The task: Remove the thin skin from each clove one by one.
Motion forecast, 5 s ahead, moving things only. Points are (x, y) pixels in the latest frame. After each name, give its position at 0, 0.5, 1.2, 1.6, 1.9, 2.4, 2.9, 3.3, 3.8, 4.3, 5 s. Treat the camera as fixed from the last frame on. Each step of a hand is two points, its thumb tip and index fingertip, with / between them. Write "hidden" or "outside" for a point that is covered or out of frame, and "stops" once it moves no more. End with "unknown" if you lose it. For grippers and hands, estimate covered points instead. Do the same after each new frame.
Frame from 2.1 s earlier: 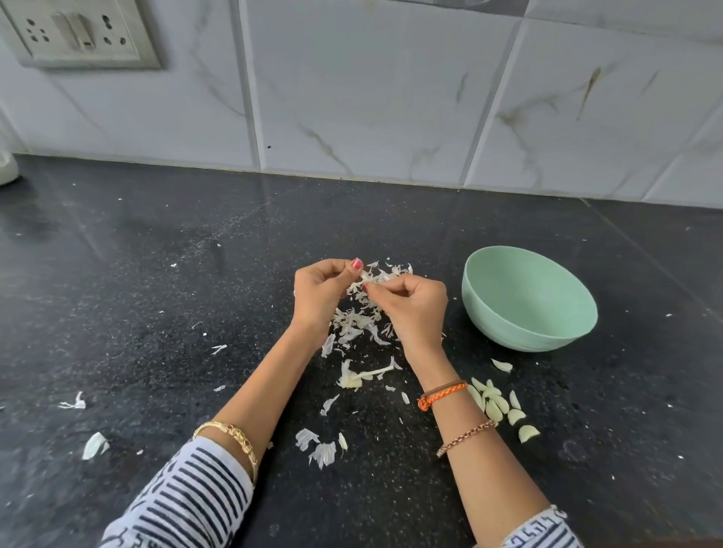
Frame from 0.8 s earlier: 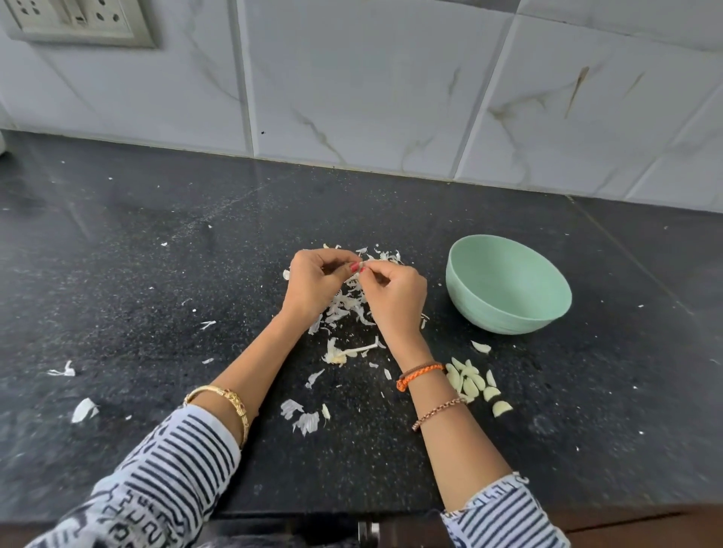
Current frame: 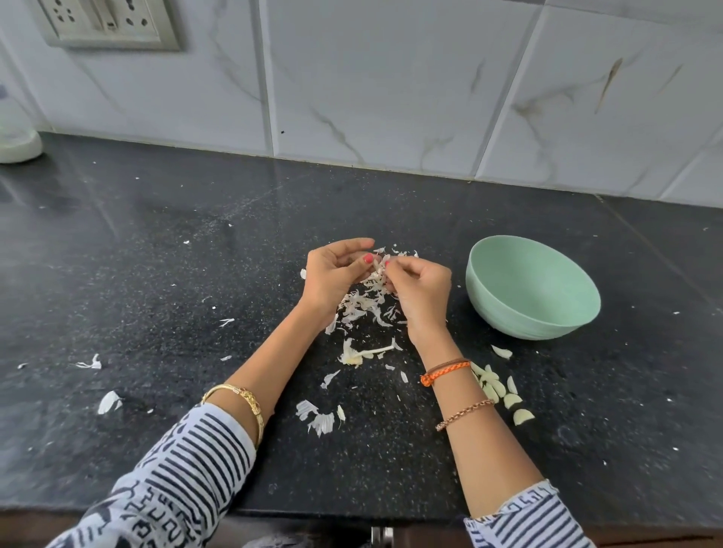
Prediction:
single garlic clove: (378, 261) (362, 259) (377, 265) (381, 268) (390, 265) (380, 267) (392, 270) (391, 263) (392, 254) (383, 262) (383, 271)
left hand: (369, 260)/(374, 245) (359, 255)/(356, 241) (375, 272)/(379, 259) (380, 275)/(372, 259) (384, 269)/(370, 260) (343, 241)/(359, 241) (387, 282)/(390, 269) (390, 268)/(390, 264) (362, 247)/(362, 248) (380, 260)/(375, 246) (386, 277)/(386, 245)
right hand: (385, 264)/(378, 268) (377, 263)/(382, 268) (382, 261)/(378, 262) (381, 263)/(381, 265) (388, 260)/(385, 264) (369, 269)/(375, 255) (395, 265)/(401, 250) (390, 265)/(397, 251) (397, 248)/(386, 262) (387, 261)/(382, 254) (380, 275)/(381, 264)

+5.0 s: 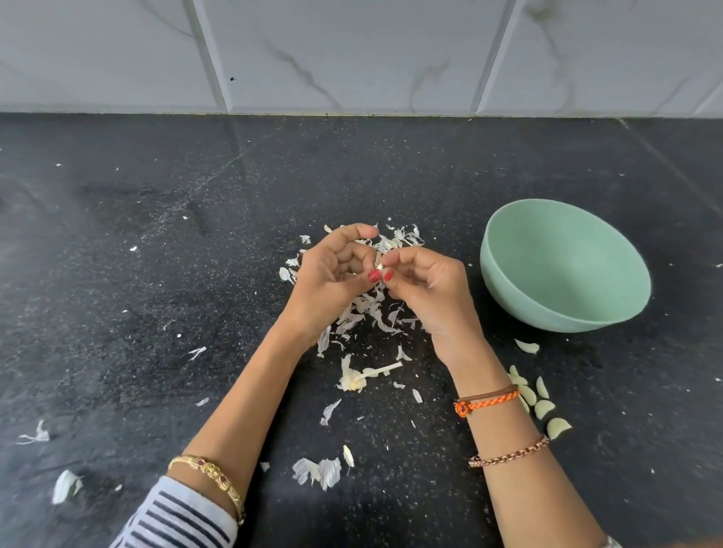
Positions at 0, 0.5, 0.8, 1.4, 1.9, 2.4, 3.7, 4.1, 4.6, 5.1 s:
single garlic clove: (380, 268) (384, 256) (385, 262) (386, 262) (368, 250) (377, 259) (383, 257) (364, 253) (375, 259) (403, 272)
left hand: (384, 273)/(380, 234) (373, 248)/(380, 274) (383, 255)/(387, 259) (379, 258)/(383, 259) (363, 248)/(365, 246) (374, 254)/(377, 252) (385, 273)/(386, 248) (356, 254)/(362, 242) (364, 264)/(368, 247) (359, 247)/(368, 251)
right hand: (376, 271)/(376, 261) (389, 261)/(384, 248) (384, 267)/(390, 244) (387, 264)/(389, 252) (394, 250)/(385, 242) (386, 261)/(379, 262) (394, 249)/(390, 244) (373, 258)/(363, 245) (382, 263)/(374, 257) (419, 268)/(400, 259)

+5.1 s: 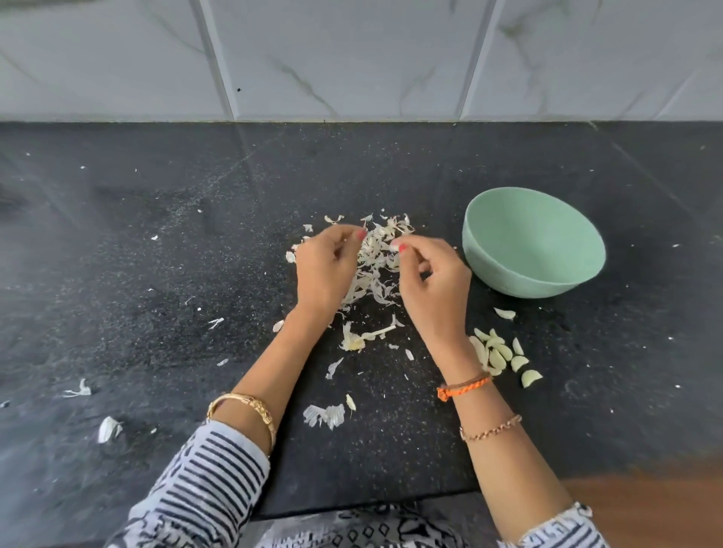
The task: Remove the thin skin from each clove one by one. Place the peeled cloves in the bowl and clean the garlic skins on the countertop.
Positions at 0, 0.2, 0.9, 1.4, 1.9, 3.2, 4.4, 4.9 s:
bunch of peeled garlic cloves: (500, 353) (500, 353) (500, 353) (500, 353) (500, 353) hidden hidden (523, 261)
left hand: (356, 229)/(364, 234) (398, 247)/(358, 281) (363, 270)/(371, 262) (335, 267)/(349, 256) (338, 277)/(356, 267) (431, 307)/(439, 301) (426, 300)/(437, 296) (425, 291)/(437, 287)
right hand: (408, 243)/(392, 236) (427, 283)/(424, 285) (497, 342)/(479, 332) (476, 329)/(467, 307) (420, 338)/(415, 323) (485, 334)/(490, 335) (560, 162)/(564, 217) (487, 207)/(515, 222)

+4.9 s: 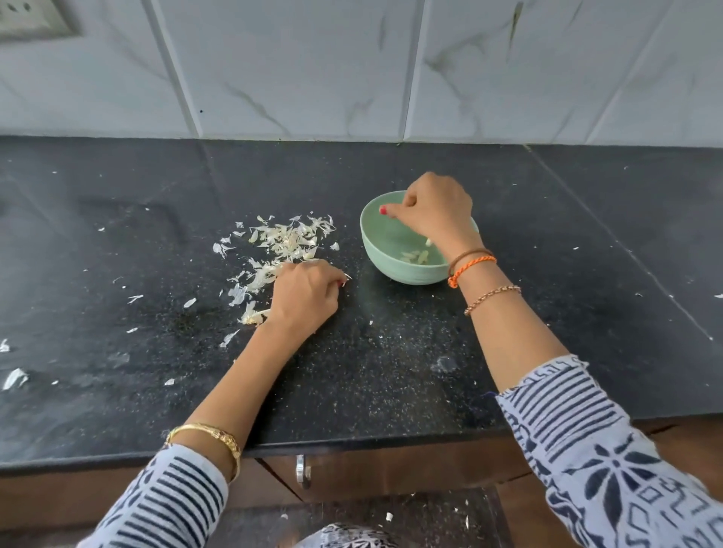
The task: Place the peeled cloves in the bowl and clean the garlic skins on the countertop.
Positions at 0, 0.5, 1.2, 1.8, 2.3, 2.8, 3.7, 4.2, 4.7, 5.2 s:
pile of papery garlic skins: (282, 245) (282, 245) (282, 245) (276, 256) (283, 242) (270, 242) (245, 280) (245, 280) (275, 272) (268, 290)
left hand: (328, 277)/(342, 275) (323, 285)/(333, 273) (29, 333)/outside (214, 244)/(259, 259) (216, 210)/(224, 222) (223, 192)/(243, 195) (212, 222)/(253, 226) (196, 219)/(241, 224) (209, 220)/(237, 221) (220, 223)/(257, 229)
right hand: (383, 205)/(407, 218) (419, 194)/(403, 187) (239, 326)/(248, 287) (252, 345)/(312, 264) (250, 262)/(321, 214) (262, 241)/(258, 228) (305, 288)/(315, 271) (195, 334)/(288, 275) (289, 218)/(302, 244) (251, 312)/(310, 256)

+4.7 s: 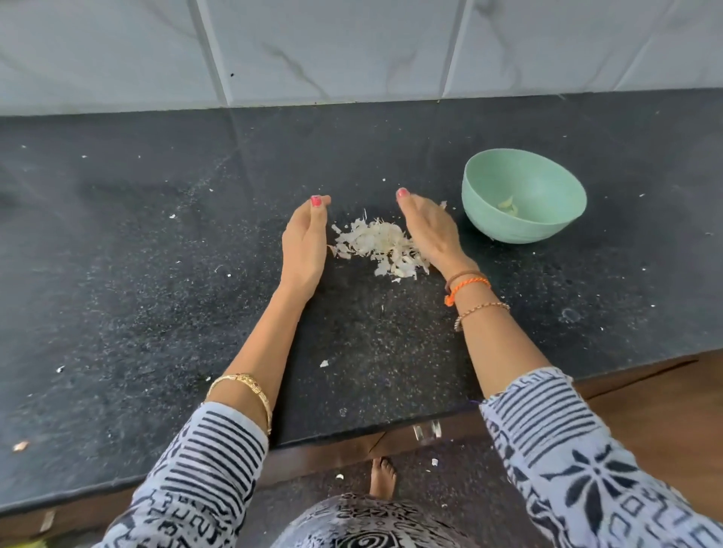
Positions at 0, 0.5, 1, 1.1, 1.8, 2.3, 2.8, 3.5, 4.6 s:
pile of papery garlic skins: (378, 244) (384, 263) (354, 254) (359, 243) (405, 234) (474, 226) (478, 258) (479, 259) (555, 296)
small bunch of garlic skin scraps: hidden hidden hidden hidden (382, 280) (408, 285) (398, 278) (415, 287) (448, 293)
left hand: (314, 195)/(329, 195) (332, 198)/(356, 201) (290, 192)/(320, 196) (290, 196)/(317, 199) (334, 208)/(345, 213) (404, 225)/(403, 231) (385, 184)/(384, 208) (418, 245)/(434, 264) (417, 226)/(442, 237)
right hand: (394, 187)/(393, 213) (378, 287)/(415, 225) (324, 256)/(339, 235) (340, 237)/(350, 227) (381, 227)/(395, 260) (447, 212)/(461, 239) (449, 243)/(465, 278) (453, 242)/(462, 277) (520, 271)/(538, 308)

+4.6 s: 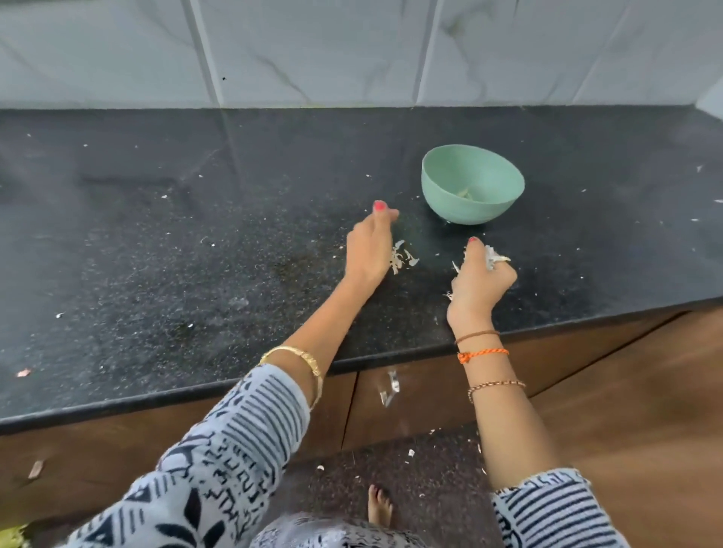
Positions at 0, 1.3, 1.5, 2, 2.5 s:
pile of papery garlic skins: (490, 260) (489, 267) (471, 267) (419, 404) outside
left hand: (375, 201)/(399, 215) (425, 237)/(396, 243) (413, 246)/(392, 251) (320, 368)/(313, 434) outside
right hand: (464, 242)/(474, 269) (460, 250)/(476, 281) (441, 255)/(459, 284) (384, 353)/(427, 389) outside

